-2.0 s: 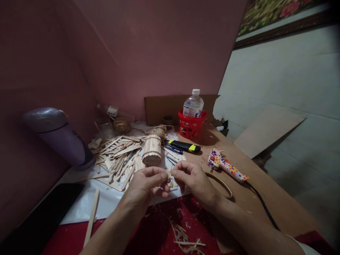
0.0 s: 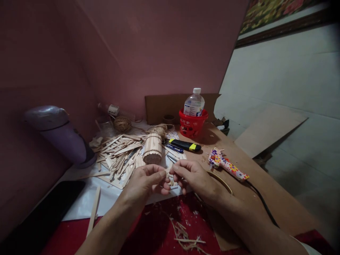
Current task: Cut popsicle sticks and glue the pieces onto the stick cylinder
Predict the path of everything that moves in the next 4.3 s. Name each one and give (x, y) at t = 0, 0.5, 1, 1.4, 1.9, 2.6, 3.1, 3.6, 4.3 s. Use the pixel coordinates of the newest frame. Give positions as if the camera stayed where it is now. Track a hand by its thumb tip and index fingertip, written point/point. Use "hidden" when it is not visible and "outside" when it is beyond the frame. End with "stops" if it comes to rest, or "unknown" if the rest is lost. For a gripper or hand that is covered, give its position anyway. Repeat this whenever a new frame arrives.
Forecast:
left hand: (170, 171)/(167, 176) (175, 174)/(170, 178) (174, 176)/(171, 180) (173, 175)/(171, 180) (169, 171)/(164, 175) (167, 167)/(166, 166) (172, 172)/(167, 166) (170, 173)/(166, 166) (168, 172)/(163, 164)

